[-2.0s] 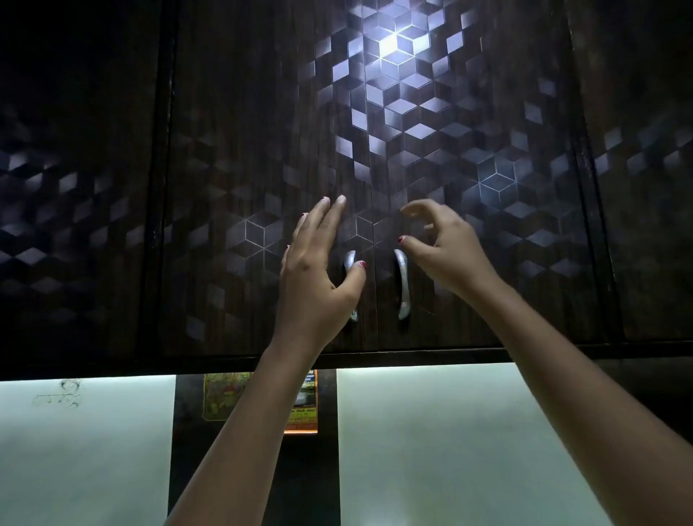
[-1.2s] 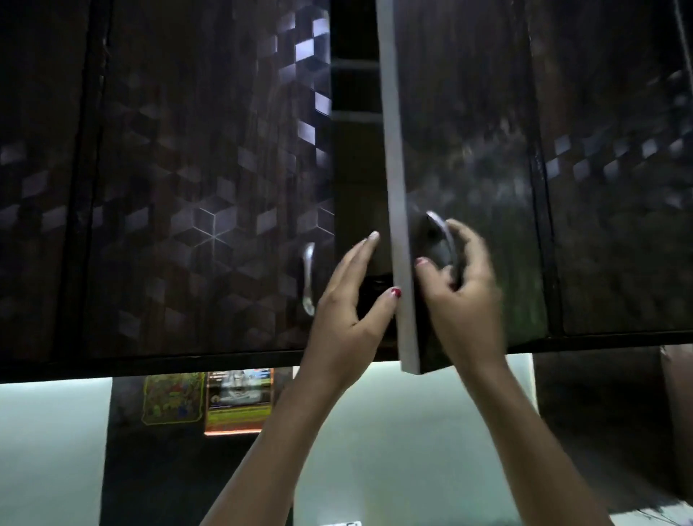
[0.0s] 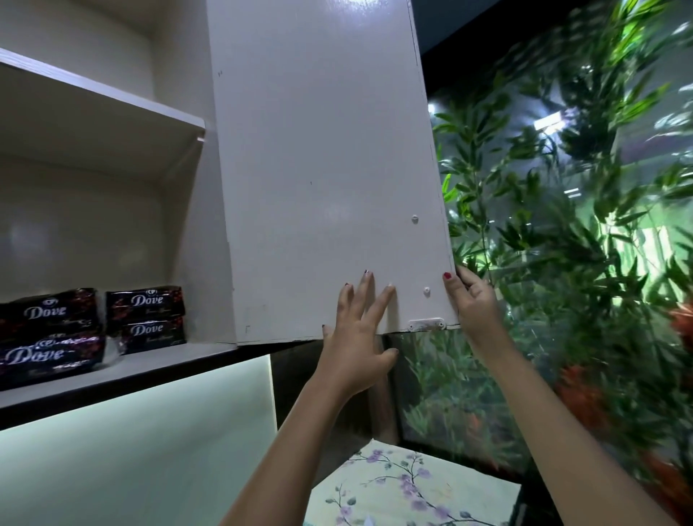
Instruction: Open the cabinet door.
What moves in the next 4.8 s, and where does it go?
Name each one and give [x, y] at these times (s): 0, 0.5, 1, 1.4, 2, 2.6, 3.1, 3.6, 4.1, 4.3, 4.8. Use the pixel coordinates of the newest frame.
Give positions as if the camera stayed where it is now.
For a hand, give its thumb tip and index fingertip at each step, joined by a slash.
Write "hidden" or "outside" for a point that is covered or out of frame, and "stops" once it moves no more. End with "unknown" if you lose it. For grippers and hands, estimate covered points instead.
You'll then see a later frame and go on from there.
right cabinet door: [330, 168] [331, 169] [319, 158] stops
left hand: [398, 347]/[393, 281] [389, 340]/[390, 280] [361, 339]/[370, 282] [218, 295]/[229, 256] outside outside unknown
right hand: [442, 274]/[436, 263] [429, 284]/[448, 241] [407, 297]/[416, 242] [321, 297]/[322, 254] outside outside unknown

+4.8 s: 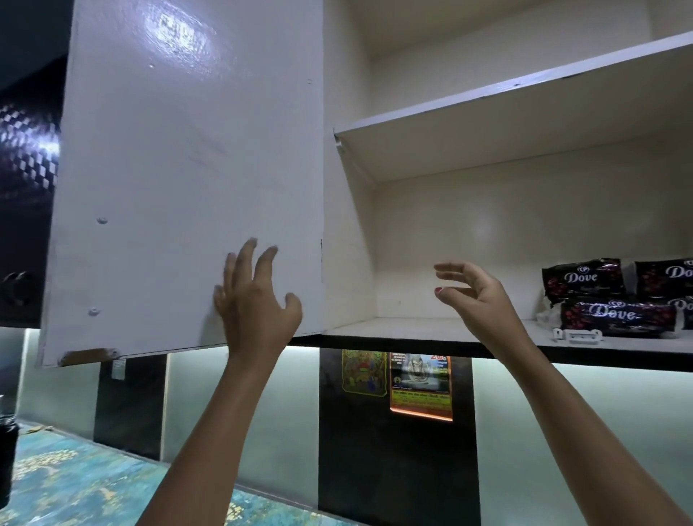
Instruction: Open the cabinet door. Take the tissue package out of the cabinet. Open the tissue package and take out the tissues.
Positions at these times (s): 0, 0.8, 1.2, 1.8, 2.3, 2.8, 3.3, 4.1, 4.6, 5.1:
Dove plastic tissue package: [619, 317] [610, 319] [630, 282] outside outside outside outside outside stops
stack of white tissues: hidden hidden [630, 255] outside outside outside outside stops
left hand: [286, 295]/[272, 249] [506, 297]/[497, 266] [556, 324]/[535, 316] outside outside outside outside outside outside outside
right hand: [436, 286]/[432, 264] [619, 302]/[660, 316] [650, 290]/outside outside outside outside outside outside outside outside

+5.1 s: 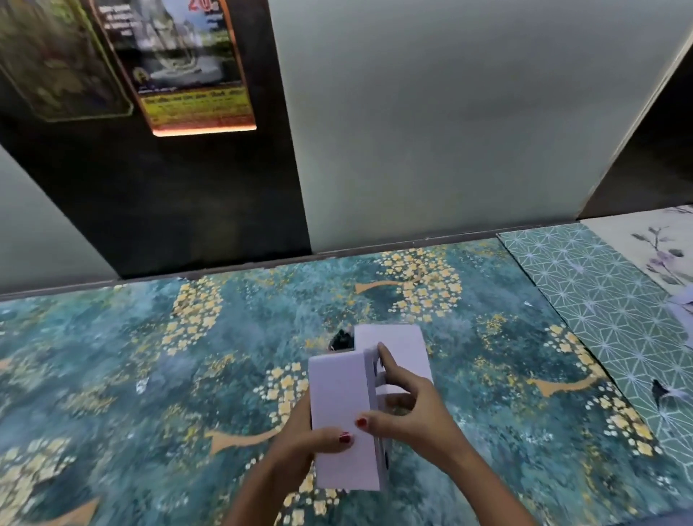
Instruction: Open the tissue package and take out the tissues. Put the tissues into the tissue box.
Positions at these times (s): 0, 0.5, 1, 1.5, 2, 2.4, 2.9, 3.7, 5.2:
stack of white tissues: [398, 349] [398, 349] [398, 349] [398, 349] [390, 357] [389, 351] [265, 369] [268, 370] [304, 382]
white tissue box with stickers: [346, 419] [304, 400] [278, 389] [281, 383] [271, 391] [271, 391] [271, 391] [271, 391] [303, 392]
square tissue box base lid: [380, 418] [430, 418] [493, 399] [470, 388] [483, 390] [483, 390] [483, 390] [483, 390] [481, 359]
right hand: [359, 437]/[371, 341] outside/[402, 414] [526, 386]/[497, 377] [462, 366]/[467, 343] [397, 371]/[413, 336] [403, 352]/[427, 324] [300, 368]/[300, 350] [290, 382]/[280, 345] [480, 381]/[483, 380]

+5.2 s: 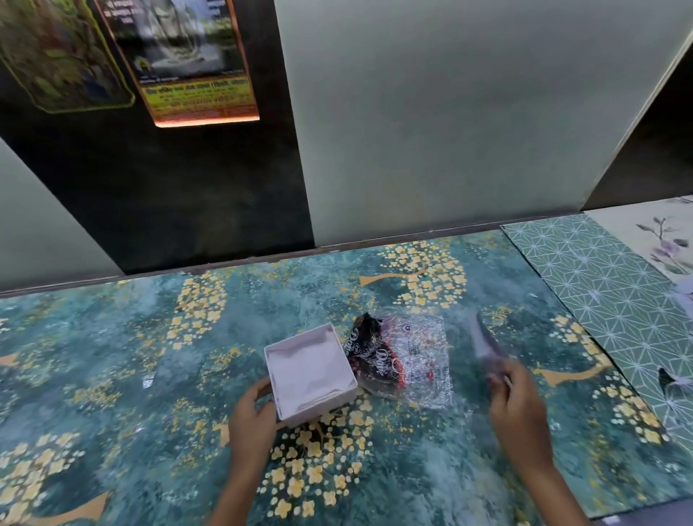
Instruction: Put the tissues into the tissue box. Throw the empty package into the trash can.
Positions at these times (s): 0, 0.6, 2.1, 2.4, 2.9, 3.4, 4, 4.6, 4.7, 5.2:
Dove plastic tissue package: [401, 360] [401, 360] [401, 360] [401, 360] [401, 360] [401, 360] [377, 316] [442, 380] [499, 425] hidden
white tissue box with stickers: [312, 380] [311, 384] [322, 306] [335, 292] [325, 274] [306, 257] stops
square tissue box base lid: [487, 347] [312, 362] [323, 282] hidden hidden hidden hidden hidden hidden hidden
left hand: [275, 400]/[272, 376] [279, 357]/[268, 338] [233, 299]/[284, 294] [274, 292]/[294, 299] [317, 279]/[318, 283] [291, 253]/[292, 278] [313, 278]/[298, 282] [404, 390]/[417, 362] [421, 396]/[438, 376] outside
right hand: [487, 369]/[490, 368] [337, 329]/[332, 346] [370, 278]/[340, 304] [361, 277]/[351, 283] [363, 270]/[362, 261] [392, 289]/[387, 280] [374, 355]/[396, 306] [410, 378]/[418, 335] [422, 411]/[430, 341] outside

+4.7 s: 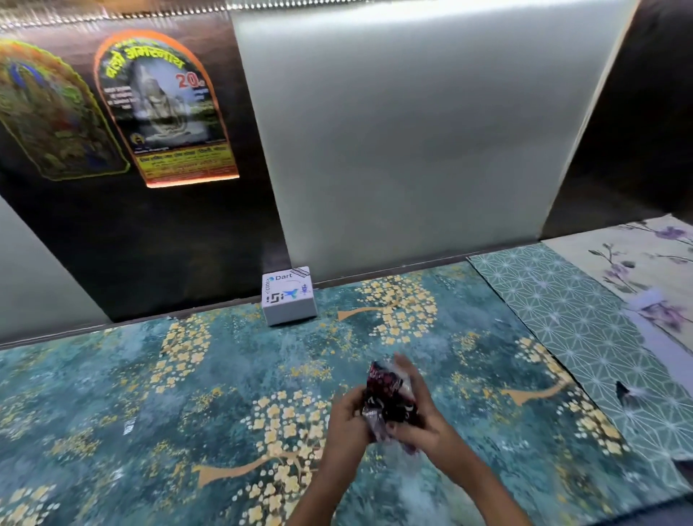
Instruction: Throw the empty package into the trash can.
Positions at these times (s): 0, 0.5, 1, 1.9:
Dove plastic tissue package: [390, 403] hidden hidden outside
left hand: [384, 416]/[398, 396] outside outside outside
right hand: [385, 430]/[389, 363] outside outside outside

